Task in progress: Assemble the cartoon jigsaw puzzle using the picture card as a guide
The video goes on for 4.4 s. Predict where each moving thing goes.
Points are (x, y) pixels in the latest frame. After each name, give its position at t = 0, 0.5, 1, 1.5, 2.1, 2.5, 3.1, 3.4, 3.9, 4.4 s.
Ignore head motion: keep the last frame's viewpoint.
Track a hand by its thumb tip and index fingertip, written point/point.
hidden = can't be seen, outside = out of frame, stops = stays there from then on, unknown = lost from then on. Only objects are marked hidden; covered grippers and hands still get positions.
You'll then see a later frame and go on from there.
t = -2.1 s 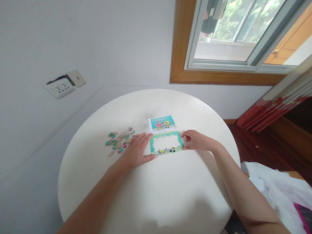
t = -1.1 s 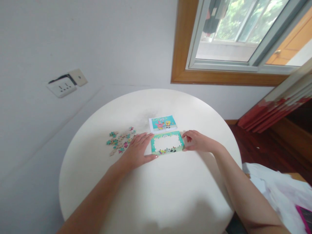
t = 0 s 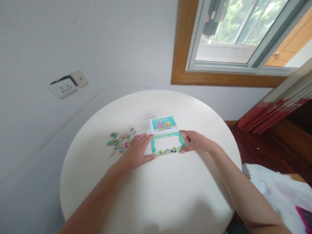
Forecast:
right hand: (182, 154)/(179, 132) (181, 153)/(178, 133) (181, 154)/(178, 132) (181, 152)/(179, 133) (181, 152)/(179, 133) (180, 145)/(179, 132) (170, 135)/(166, 133) (141, 128)/(137, 128) (133, 130)/(131, 128) (135, 130)/(134, 129)

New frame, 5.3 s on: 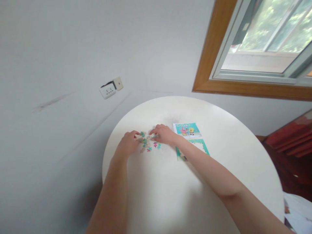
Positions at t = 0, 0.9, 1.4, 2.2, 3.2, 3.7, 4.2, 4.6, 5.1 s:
pile of loose jigsaw pieces: (150, 142) (156, 143) (160, 143) (159, 148) (166, 156) (173, 180) (201, 187) (194, 183) (194, 183)
left hand: (140, 139)/(139, 135) (155, 144)/(154, 144) (161, 152)/(161, 150) (155, 140)/(155, 134) (169, 157)/(172, 145) (174, 181)/(180, 165) (205, 191)/(209, 175) (197, 165)/(200, 163) (186, 154)/(187, 156)
right hand: (153, 140)/(150, 135) (164, 131)/(161, 132) (166, 140)/(162, 142) (162, 141)/(154, 137) (203, 145)/(190, 140) (210, 146)/(201, 141) (209, 148)/(200, 143) (212, 148)/(205, 145) (201, 179)/(195, 173)

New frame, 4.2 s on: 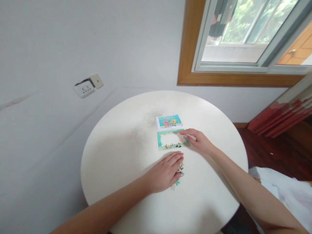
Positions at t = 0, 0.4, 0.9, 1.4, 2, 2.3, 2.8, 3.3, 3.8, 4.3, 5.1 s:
pile of loose jigsaw pieces: (178, 173) (172, 170) stops
teal jigsaw piece with dark mark: hidden hidden (169, 160) (170, 157) (172, 147) (171, 147) (164, 157) stops
teal patterned jigsaw piece: hidden hidden hidden hidden hidden hidden hidden (176, 159) (177, 156) (178, 154) (172, 153)
left hand: (182, 175)/(186, 161) (174, 153)/(177, 151) (164, 145)/(166, 146) (166, 149)/(167, 151) (169, 148)/(169, 150) (169, 148)/(169, 151) (164, 154)/(162, 157) (163, 152)/(158, 155) (166, 160)/(175, 159) (165, 158)/(171, 160) (168, 153)/(170, 154)
right hand: (186, 137)/(179, 133) (188, 136)/(182, 134) (177, 166)/(172, 161) (175, 159)/(171, 160) (175, 146)/(174, 148) (174, 151)/(173, 152) (178, 156)/(173, 155) (178, 162)/(176, 160) (181, 160)/(179, 159) (182, 156)/(179, 158) (178, 154)/(173, 154)

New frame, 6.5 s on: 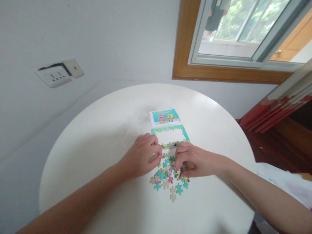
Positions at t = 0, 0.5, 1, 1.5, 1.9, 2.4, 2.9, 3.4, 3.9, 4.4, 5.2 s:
teal and pink jigsaw piece: (177, 173) (179, 173) (174, 165) (172, 160) (171, 157) (170, 159) (152, 158) (152, 163) (153, 162) hidden hidden
pink patterned jigsaw piece: hidden hidden hidden hidden hidden hidden hidden hidden (168, 169) (168, 168) (173, 160)
left hand: (160, 155)/(158, 157) (159, 149)/(159, 151) (171, 163)/(171, 166) (167, 160)/(170, 162) (165, 155)/(167, 156) (168, 160)/(167, 163) (153, 154)/(148, 160) (152, 158)/(144, 164) (150, 150)/(141, 157) (158, 171)/(159, 172) (162, 180)/(161, 173)
right hand: (180, 180)/(178, 173) (180, 179)/(182, 177) (176, 167)/(178, 168) (175, 164)/(174, 161) (179, 158)/(174, 158) (173, 157)/(172, 159) (173, 178)/(169, 170) (172, 177)/(167, 171) (173, 170)/(168, 169) (173, 176)/(168, 169) (177, 160)/(173, 162)

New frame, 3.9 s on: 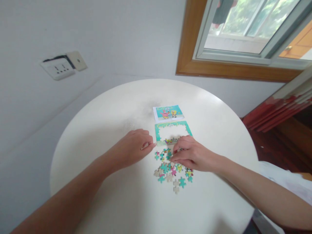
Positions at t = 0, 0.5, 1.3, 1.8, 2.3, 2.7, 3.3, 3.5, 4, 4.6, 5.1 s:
pink patterned jigsaw piece: (172, 163) (171, 162) (176, 154) (182, 155) (182, 155) (182, 155) (182, 155) (182, 155) (182, 155) (182, 155) hidden
green jigsaw piece: hidden hidden hidden hidden hidden hidden hidden (173, 164) (177, 160) (191, 147) hidden
plain teal jigsaw piece: hidden hidden hidden hidden hidden hidden (167, 165) (167, 165) (167, 165) (167, 165) (163, 157)
left hand: (154, 144)/(145, 151) (162, 164)/(163, 165) (165, 173)/(164, 166) (165, 172)/(164, 166) (165, 171)/(164, 166) (167, 169)/(167, 165) (167, 170)/(166, 163) (167, 169)/(166, 165) (166, 168)/(165, 164) (167, 167)/(166, 164) (162, 159)/(161, 157)
right hand: (176, 164)/(171, 163) (176, 170)/(171, 163) (180, 154)/(176, 156) (183, 157)/(184, 157) (188, 145)/(184, 146) (188, 150)/(184, 151) (174, 177)/(171, 165) (173, 171)/(171, 163) (180, 168)/(178, 162) (195, 149)/(192, 147) (172, 175)/(167, 166)

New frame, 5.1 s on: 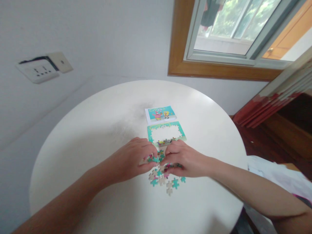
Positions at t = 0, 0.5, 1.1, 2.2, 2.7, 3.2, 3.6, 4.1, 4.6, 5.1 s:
plain teal jigsaw piece: (156, 160) (143, 152) (143, 151) hidden hidden hidden hidden hidden hidden hidden
bright pink jigsaw piece: (165, 170) (161, 166) (171, 151) (191, 144) (192, 143) (192, 143) (192, 143) hidden hidden hidden
pale blue jigsaw piece: hidden hidden hidden hidden (163, 182) (165, 179) (163, 175) (169, 148) (166, 150) (175, 149)
left hand: (154, 162)/(154, 160) (142, 154)/(141, 152) (142, 153)/(142, 152) (151, 178)/(155, 172) (152, 178)/(156, 174) (151, 175)/(153, 177) (144, 167)/(149, 170) (156, 150)/(159, 151) (163, 152)/(159, 158) (161, 156)/(162, 157)
right hand: (165, 178)/(160, 168) (165, 173)/(161, 169) (172, 149)/(168, 151) (191, 145)/(195, 143) (173, 183)/(165, 183) (167, 185)/(164, 181) (167, 179)/(165, 180) (171, 150)/(169, 154) (169, 153)/(167, 154) (178, 150)/(176, 152)

